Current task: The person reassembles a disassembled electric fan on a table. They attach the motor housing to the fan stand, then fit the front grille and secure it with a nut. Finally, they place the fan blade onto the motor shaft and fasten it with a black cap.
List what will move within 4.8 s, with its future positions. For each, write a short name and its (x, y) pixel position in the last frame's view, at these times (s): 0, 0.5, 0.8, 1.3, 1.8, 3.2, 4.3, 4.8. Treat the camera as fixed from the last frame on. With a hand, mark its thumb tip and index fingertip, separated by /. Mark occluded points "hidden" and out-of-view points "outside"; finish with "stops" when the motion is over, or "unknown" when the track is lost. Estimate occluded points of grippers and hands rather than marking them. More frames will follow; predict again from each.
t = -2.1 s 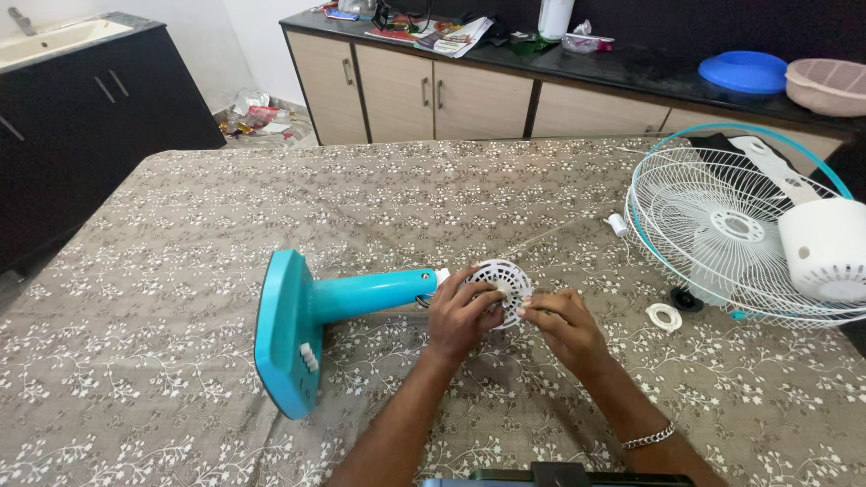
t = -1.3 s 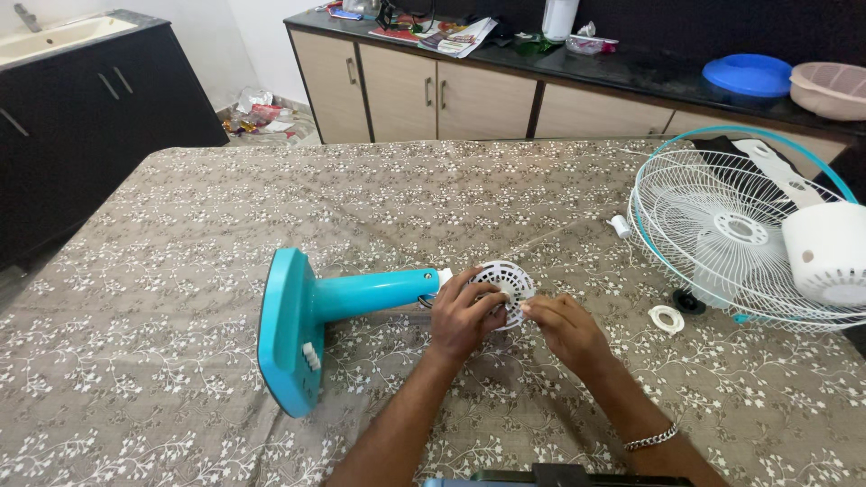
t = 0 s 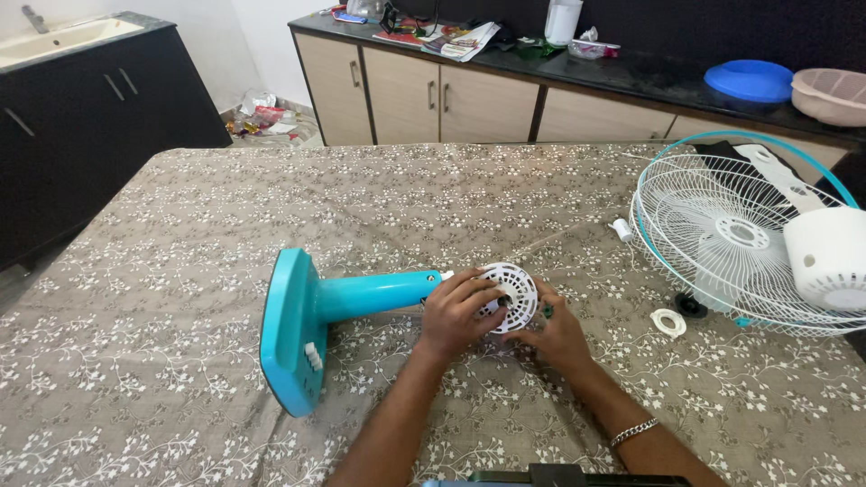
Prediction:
green-handled screwdriver: (545, 313) (554, 300) (556, 284) (525, 271) (523, 278) hidden hidden (523, 292)
right hand: (505, 339)/(533, 290) (545, 301)/(538, 286) (546, 286)/(545, 270) (533, 275)/(537, 253) (536, 282)/(534, 262) (502, 296)/(493, 285) (513, 294)/(502, 283) (518, 291)/(509, 279)

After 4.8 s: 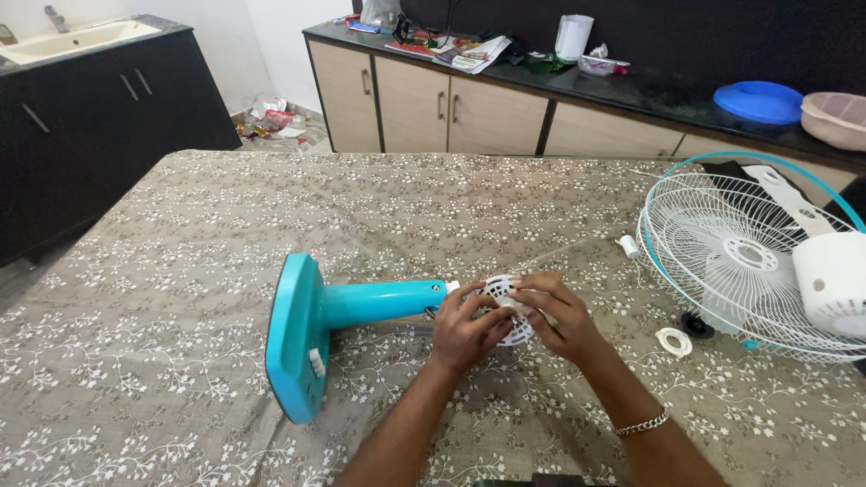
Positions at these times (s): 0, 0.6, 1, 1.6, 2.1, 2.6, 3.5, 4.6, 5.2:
green-handled screwdriver: (530, 310) hidden hidden (521, 294) hidden hidden hidden hidden (519, 295)

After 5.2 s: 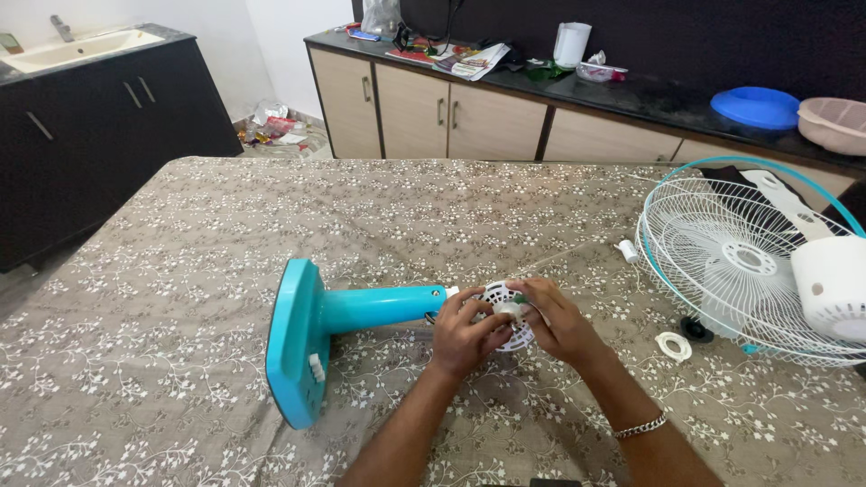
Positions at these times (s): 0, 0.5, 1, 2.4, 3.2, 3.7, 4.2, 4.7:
green-handled screwdriver: (520, 299) hidden hidden (538, 345) (533, 338) hidden hidden hidden
left hand: (513, 328)/(505, 321) (511, 327)/(506, 319) (512, 325)/(506, 316) (512, 319)/(510, 308) stops
right hand: (523, 310)/(516, 286) (518, 313)/(509, 301) (515, 313)/(502, 294) (537, 357)/(549, 343) (532, 353)/(537, 331) (512, 344)/(513, 325) (522, 339)/(517, 326) (515, 349)/(519, 337)

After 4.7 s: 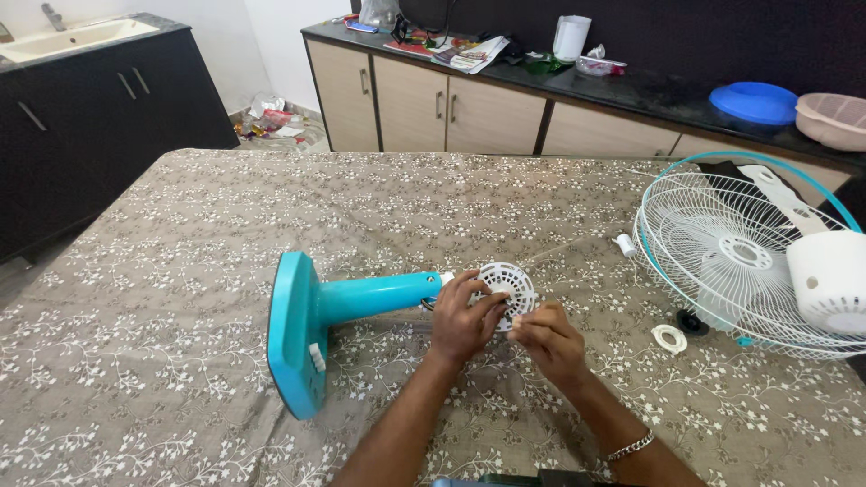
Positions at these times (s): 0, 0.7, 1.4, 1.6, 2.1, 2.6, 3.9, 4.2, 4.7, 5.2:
right hand: (510, 340)/(514, 328) (518, 326)/(520, 317) (522, 327)/(523, 311) (515, 327)/(521, 311) (510, 333)/(514, 325) (507, 335)/(515, 325) (514, 329)/(518, 317) (516, 332)/(512, 310) (508, 334)/(521, 321) (510, 345)/(505, 341)

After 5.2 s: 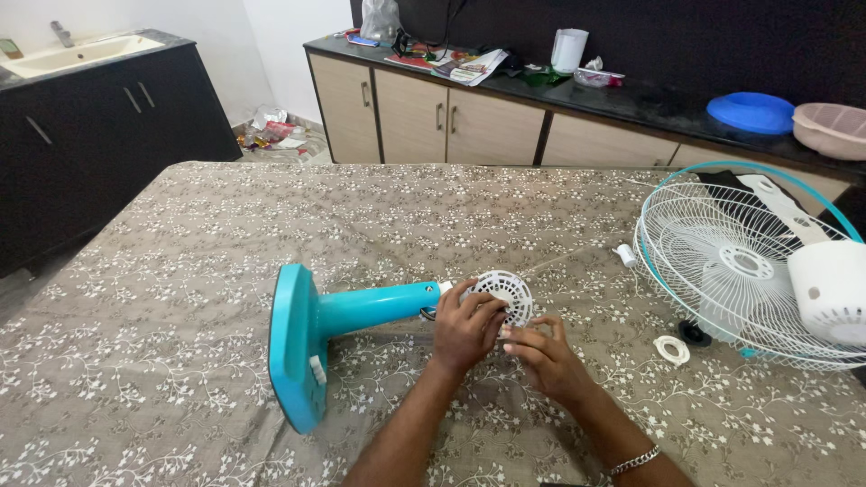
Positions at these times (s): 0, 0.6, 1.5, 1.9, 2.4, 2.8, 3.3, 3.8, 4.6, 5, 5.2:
green-handled screwdriver: hidden hidden (551, 305) (570, 317) (576, 337) (574, 347) stops
white plastic ring nut: (671, 349) (671, 349) (671, 349) (671, 349) (671, 349) (669, 344) (667, 340) (658, 343) (638, 334) stops
left hand: (504, 312)/(501, 302) (504, 312)/(502, 303) (504, 318)/(501, 308) (503, 334)/(501, 318) (507, 345)/(504, 325) (482, 349)/(498, 307) (472, 329)/(492, 293) (479, 343)/(487, 298) stops
right hand: (513, 351)/(507, 347) (505, 351)/(507, 341) (538, 313)/(545, 294) (554, 318)/(563, 302) (568, 315)/(577, 310) (602, 323)/(624, 314) (639, 335)/(671, 316) (636, 346)/(659, 339) (637, 329)/(657, 321) (666, 324)/(679, 330) (684, 300)/(699, 306)

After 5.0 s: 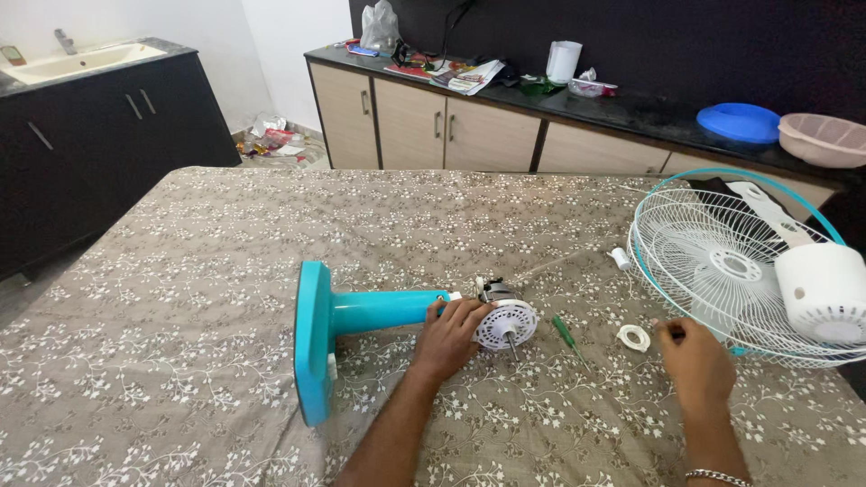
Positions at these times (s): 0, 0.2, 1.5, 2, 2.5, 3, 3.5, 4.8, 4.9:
teal fan stand with motor and perforated plate: (388, 308) (389, 308) (388, 310) (388, 310) (388, 310) (388, 310) (388, 310) (383, 295) (379, 289)
white cylindrical motor cover: (823, 292) (823, 292) (825, 287) (767, 220) (535, 289) (525, 294) (564, 279) (574, 287) (566, 295)
left hand: (473, 346)/(491, 303) (475, 347)/(489, 300) (443, 323)/(435, 321) (469, 294)/(458, 283) (505, 321)/(484, 251) (499, 355)/(499, 275) (486, 315)/(464, 284) (410, 283)/(427, 278) (406, 282)/(421, 275)
right hand: (657, 326)/(670, 332) (674, 302)/(688, 308) (785, 260)/(809, 263) (744, 248)/(812, 225) (573, 347)/(572, 261) (589, 266)/(559, 254) (619, 257)/(579, 257) (626, 275)/(588, 269) (617, 276)/(583, 272)

